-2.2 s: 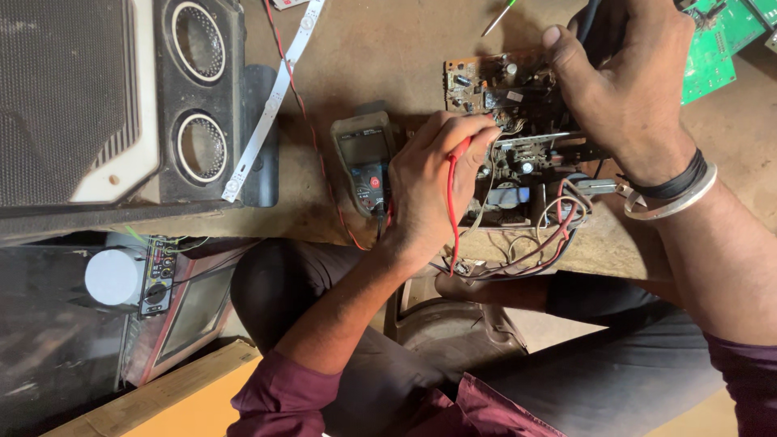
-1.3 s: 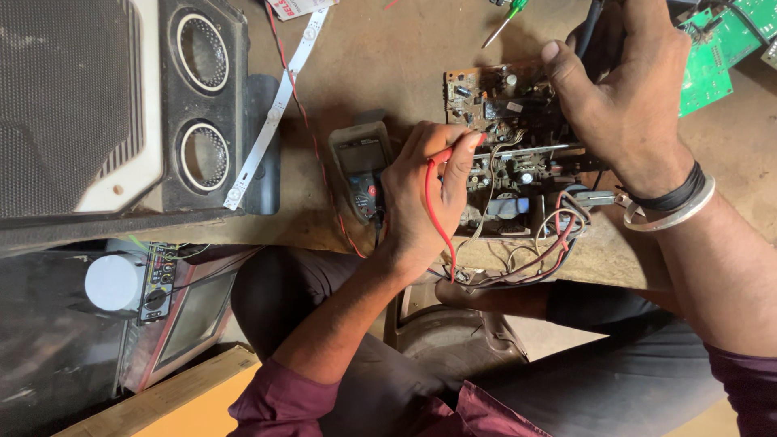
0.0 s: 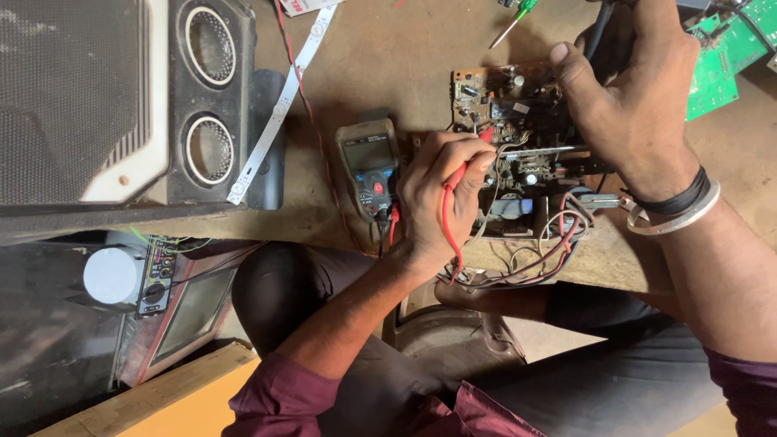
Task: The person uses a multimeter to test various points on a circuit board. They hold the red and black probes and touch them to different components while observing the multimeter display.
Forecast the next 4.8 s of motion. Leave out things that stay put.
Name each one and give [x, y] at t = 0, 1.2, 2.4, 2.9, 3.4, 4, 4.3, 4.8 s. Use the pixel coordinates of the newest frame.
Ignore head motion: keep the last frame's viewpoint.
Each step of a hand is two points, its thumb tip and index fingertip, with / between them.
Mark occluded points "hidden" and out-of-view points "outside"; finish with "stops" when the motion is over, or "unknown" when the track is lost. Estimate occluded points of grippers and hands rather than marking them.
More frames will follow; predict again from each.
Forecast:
red multimeter probe: [467, 159] [471, 162] [471, 161] [470, 166] [471, 166] [475, 165] [489, 167] [512, 177]
black multimeter probe: [596, 35] [599, 35] [599, 36] [599, 36] [597, 40] [600, 39] [610, 42] [645, 67]
left hand: [491, 153]/[484, 145] [489, 155]/[484, 151] [492, 154]/[486, 148] [494, 157]/[484, 152] [494, 157]/[485, 152] [499, 159]/[490, 153] [504, 163]/[499, 159] [526, 169]/[524, 162]
right hand: [571, 56]/[610, 13] [569, 51]/[600, 8] [578, 62]/[611, 10] [572, 55]/[606, 12] [569, 58]/[598, 11] [570, 55]/[601, 14] [573, 53]/[612, 2] [602, 71]/[654, 8]

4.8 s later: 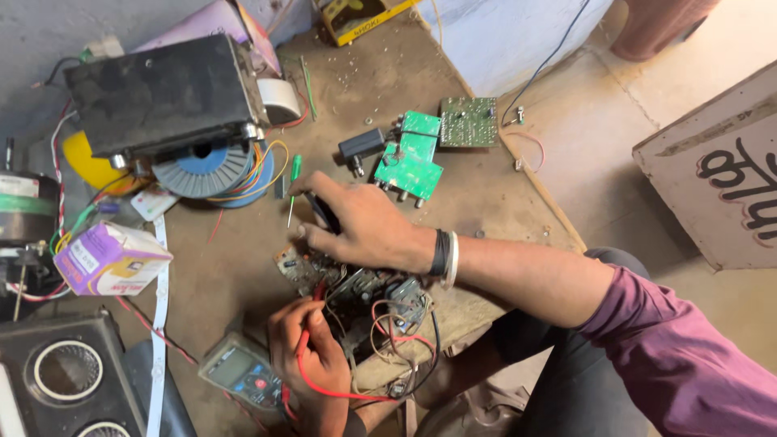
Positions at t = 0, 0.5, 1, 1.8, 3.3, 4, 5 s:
red multimeter probe: [311, 318] [311, 324] [308, 324] [298, 323] [290, 320] [297, 323] [296, 324]
black multimeter probe: [322, 212] [322, 210] [323, 216] [303, 214] stops
left hand: [313, 308]/[314, 301] [317, 306]/[318, 299] [314, 310]/[313, 303] [307, 318]/[291, 304] [297, 313]/[289, 306] [304, 312]/[297, 305] [303, 311]/[297, 304]
right hand: [299, 231]/[298, 187] [303, 232]/[304, 187] [304, 229]/[298, 191] [293, 230]/[288, 198] [288, 226]/[282, 193] [290, 227]/[289, 197] [286, 228]/[282, 198]

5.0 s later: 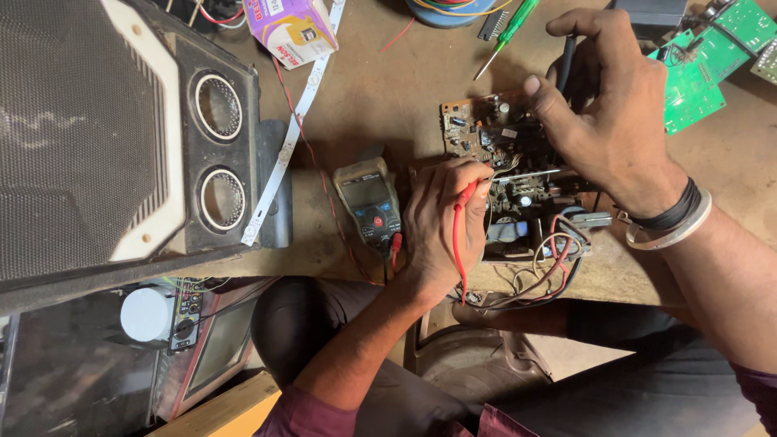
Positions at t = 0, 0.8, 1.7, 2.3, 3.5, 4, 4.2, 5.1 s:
red multimeter probe: [470, 191] [451, 185] [460, 193] stops
left hand: [486, 182]/[485, 171] [461, 180]/[460, 165] [476, 185]/[471, 176] [473, 184]/[470, 171] [479, 184]/[474, 172] [479, 181]/[476, 173] [475, 182]/[472, 174] [472, 180]/[471, 172]
right hand: [533, 78]/[565, 34] [553, 74]/[575, 55] [552, 79]/[571, 54] [549, 83]/[573, 55] [552, 86]/[571, 54] [549, 82]/[571, 53] stops

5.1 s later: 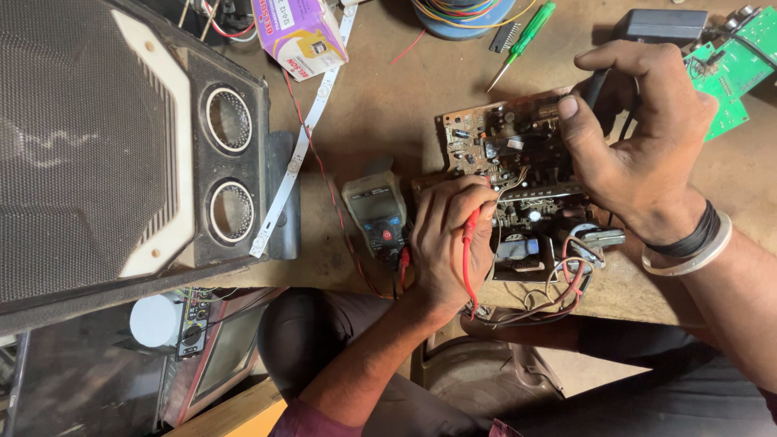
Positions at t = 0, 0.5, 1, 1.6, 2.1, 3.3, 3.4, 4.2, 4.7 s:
red multimeter probe: [476, 214] [474, 216] [483, 216] [485, 218] [475, 210] [458, 238] [466, 230] [471, 219] [477, 214]
black multimeter probe: [594, 89] [597, 90] [597, 90] [595, 89] [594, 87] [589, 67] [593, 67] [577, 72] [578, 76]
left hand: [492, 199]/[491, 191] [492, 200]/[490, 193] [500, 204]/[499, 192] [502, 208]/[502, 193] [490, 204]/[488, 187] [473, 229]/[474, 219] [483, 217]/[484, 211] [493, 202]/[492, 195] [500, 200]/[499, 195]
right hand: [571, 101]/[596, 70] [573, 101]/[599, 71] [578, 101]/[600, 70] [576, 101]/[598, 70] [573, 90]/[600, 68] [569, 80]/[592, 53] [571, 82]/[592, 51] [558, 86]/[586, 68] [557, 88]/[581, 83]

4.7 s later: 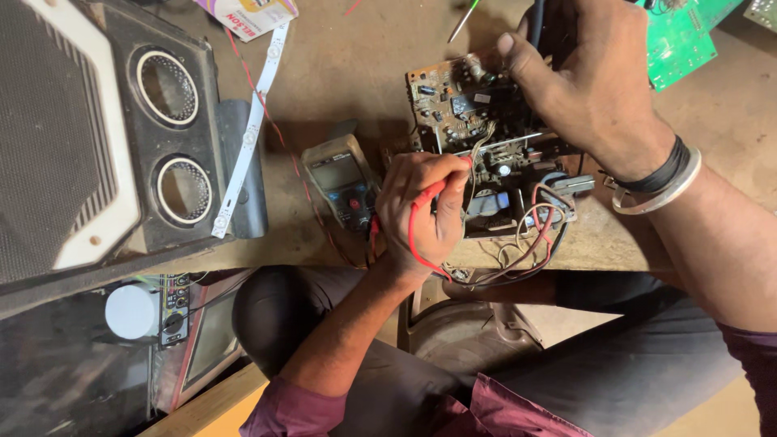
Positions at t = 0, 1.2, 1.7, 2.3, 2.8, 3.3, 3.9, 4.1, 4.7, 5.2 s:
red multimeter probe: [439, 186] [438, 189] [437, 189] [435, 186] [425, 173] [424, 233] [413, 175] [411, 172] [462, 243] [475, 277]
black multimeter probe: [535, 25] hidden [538, 5] [539, 6] [541, 9] [542, 11] [530, 11] [530, 10] [523, 12] [525, 15]
left hand: [462, 169]/[460, 164] [467, 167]/[460, 160] [461, 169]/[456, 161] [462, 169]/[458, 161] [451, 171]/[449, 161] [429, 227]/[434, 190] [427, 185]/[417, 171] [432, 181]/[417, 174] [441, 238]/[444, 198] [448, 239]/[441, 196]
right hand: [515, 41]/[540, 33] [521, 20]/[531, 29] [534, 13]/[548, 10] [527, 12]/[550, 25] [534, 29]/[551, 24] [537, 28]/[551, 30] [532, 33]/[545, 29] [526, 29]/[543, 25] [530, 37]/[541, 29] [529, 41]/[541, 30]

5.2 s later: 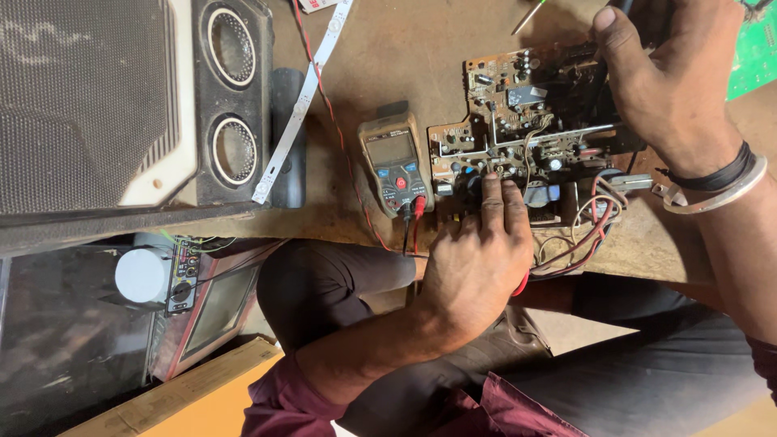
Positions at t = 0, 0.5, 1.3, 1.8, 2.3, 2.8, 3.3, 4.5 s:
red multimeter probe: [521, 267] [515, 260] [503, 238] [501, 208] [498, 211] [501, 224] [488, 191] [462, 237]
black multimeter probe: [622, 7] hidden hidden hidden hidden outside outside [622, 8]
left hand: [498, 227]/[499, 182] [497, 217]/[502, 173] [499, 206]/[508, 186] [495, 197]/[501, 180] [492, 208]/[494, 189] [508, 215]/[519, 181] [496, 184]/[506, 162] [467, 239]/[472, 220]
right hand: [620, 35]/[634, 26] [627, 46]/[645, 22] [630, 43]/[633, 33] [632, 39]/[636, 34] [623, 38]/[642, 24] [614, 15]/outside [624, 8]/[647, 13] [606, 28]/[632, 24]

